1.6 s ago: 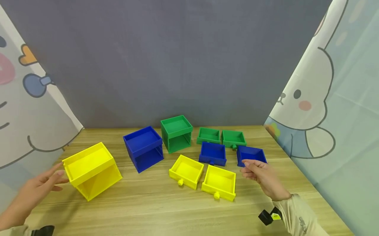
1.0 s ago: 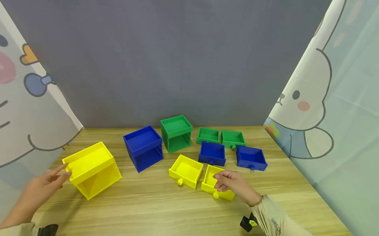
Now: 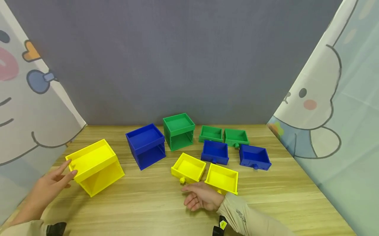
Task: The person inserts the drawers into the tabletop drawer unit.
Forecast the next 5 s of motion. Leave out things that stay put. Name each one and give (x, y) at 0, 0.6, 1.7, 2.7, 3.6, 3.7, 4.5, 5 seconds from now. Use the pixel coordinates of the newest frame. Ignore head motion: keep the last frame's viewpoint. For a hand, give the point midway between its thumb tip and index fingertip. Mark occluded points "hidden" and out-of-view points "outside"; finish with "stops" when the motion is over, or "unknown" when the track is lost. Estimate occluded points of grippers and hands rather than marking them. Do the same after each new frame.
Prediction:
yellow drawer with knob: (189, 169) (189, 169) (184, 169) (168, 175) (148, 182) (146, 183) (129, 187) (115, 191)
right hand: (180, 196) (179, 185) (177, 185) (167, 197) (151, 202) (149, 203) (132, 207) (119, 212)

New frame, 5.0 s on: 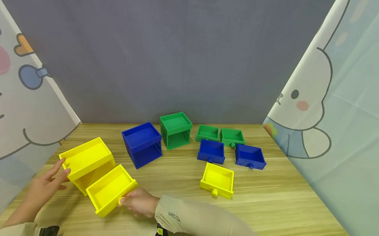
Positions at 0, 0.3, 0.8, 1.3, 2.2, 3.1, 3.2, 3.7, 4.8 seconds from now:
yellow drawer with knob: (111, 190) (110, 193) (107, 189) (105, 189) (103, 190) (103, 188) (103, 189) (103, 187) (103, 185)
right hand: (114, 211) (112, 214) (107, 209) (105, 209) (102, 209) (101, 208) (101, 208) (102, 207) (107, 205)

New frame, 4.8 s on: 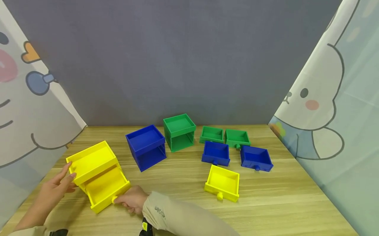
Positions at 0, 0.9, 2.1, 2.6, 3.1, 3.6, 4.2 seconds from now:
right hand: (112, 208) (109, 201) (107, 198) (105, 196) (103, 196) (103, 194) (127, 193)

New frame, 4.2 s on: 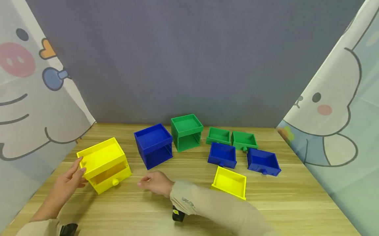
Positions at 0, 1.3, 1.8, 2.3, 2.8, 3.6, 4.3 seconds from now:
yellow drawer with knob: (230, 183) (230, 183) (230, 183) (229, 183) (225, 183) (206, 172) (182, 168)
right hand: (134, 190) (218, 205) (224, 206) (225, 203) (224, 201) (207, 190) (184, 186)

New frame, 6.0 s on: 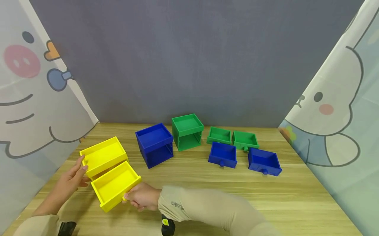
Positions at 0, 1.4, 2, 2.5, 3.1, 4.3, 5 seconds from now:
yellow drawer with knob: (115, 186) (114, 181) (113, 180) (113, 177) (113, 177) (111, 175) (111, 174)
right hand: (118, 207) (112, 203) (110, 197) (111, 190) (111, 191) (109, 187) (112, 185)

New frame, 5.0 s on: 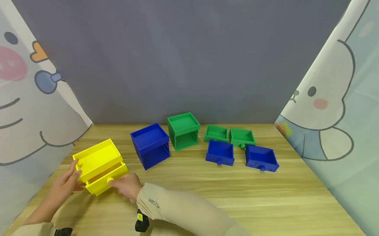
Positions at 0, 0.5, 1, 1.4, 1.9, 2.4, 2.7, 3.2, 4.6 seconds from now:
left hand: (70, 166) (70, 166) (70, 166) (70, 167) (71, 167) (72, 160) (77, 155) (104, 147) (135, 145)
right hand: (108, 189) (104, 187) (103, 185) (105, 184) (127, 179) (176, 161) (185, 165) (200, 174) (224, 170)

